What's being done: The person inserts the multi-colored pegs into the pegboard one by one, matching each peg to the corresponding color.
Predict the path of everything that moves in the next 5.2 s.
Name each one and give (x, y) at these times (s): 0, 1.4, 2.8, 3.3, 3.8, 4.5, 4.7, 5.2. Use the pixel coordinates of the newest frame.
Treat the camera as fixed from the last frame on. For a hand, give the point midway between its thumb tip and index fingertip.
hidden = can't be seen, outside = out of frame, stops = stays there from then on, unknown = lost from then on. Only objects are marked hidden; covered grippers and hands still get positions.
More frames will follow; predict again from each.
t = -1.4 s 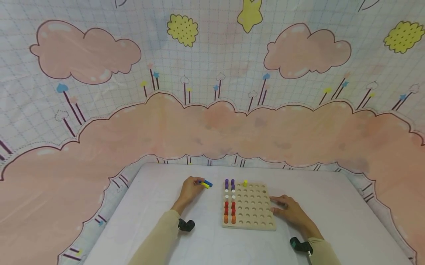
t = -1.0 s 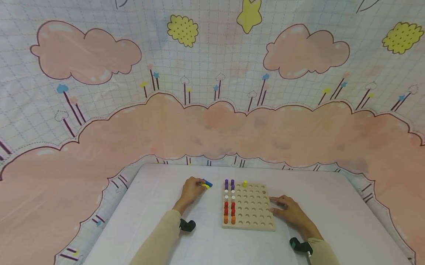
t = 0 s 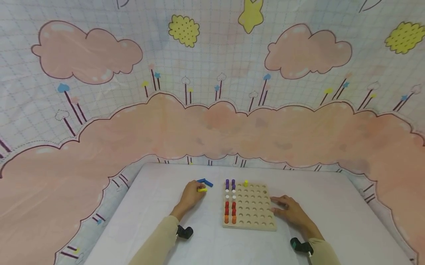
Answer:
yellow peg: (203, 190) (209, 176) (235, 174) (239, 175) (239, 176) stops
left hand: (201, 190) (206, 176) (232, 174) (236, 175) (235, 177) stops

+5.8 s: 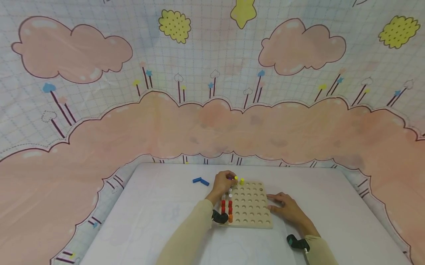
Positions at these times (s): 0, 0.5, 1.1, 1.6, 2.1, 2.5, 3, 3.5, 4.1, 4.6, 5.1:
left hand: (232, 179) (232, 181) (231, 172) (226, 168) (214, 167) (202, 167) (191, 172) (191, 173) (194, 176) stops

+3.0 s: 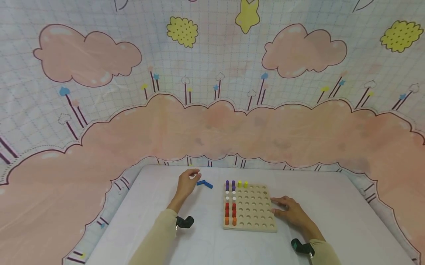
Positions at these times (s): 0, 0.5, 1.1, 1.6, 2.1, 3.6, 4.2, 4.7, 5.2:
blue peg: (201, 183) (201, 183) (201, 177) (200, 179) (198, 178) (206, 172) (219, 171) (230, 174) (236, 177)
left hand: (196, 173) (196, 173) (198, 177) (198, 180) (196, 178) (204, 174) (217, 173) (227, 176) (233, 178)

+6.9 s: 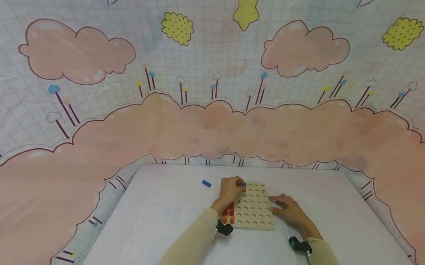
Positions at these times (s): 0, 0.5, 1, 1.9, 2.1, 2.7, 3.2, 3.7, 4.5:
left hand: (240, 185) (240, 186) (240, 186) (226, 177) (221, 176) (209, 173) (202, 176) (202, 180) (205, 185)

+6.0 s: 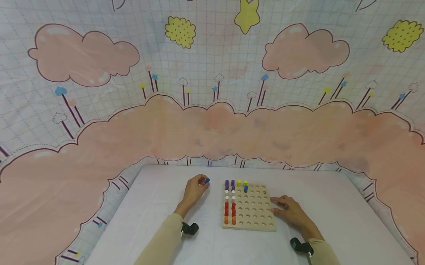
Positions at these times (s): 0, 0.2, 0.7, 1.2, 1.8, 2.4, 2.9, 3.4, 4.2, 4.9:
blue peg: (207, 180) (208, 179) (212, 178) (222, 176) (234, 179) (237, 181) (239, 181) (239, 182) stops
left hand: (204, 181) (205, 180) (210, 178) (219, 177) (231, 180) (234, 182) (237, 182) stops

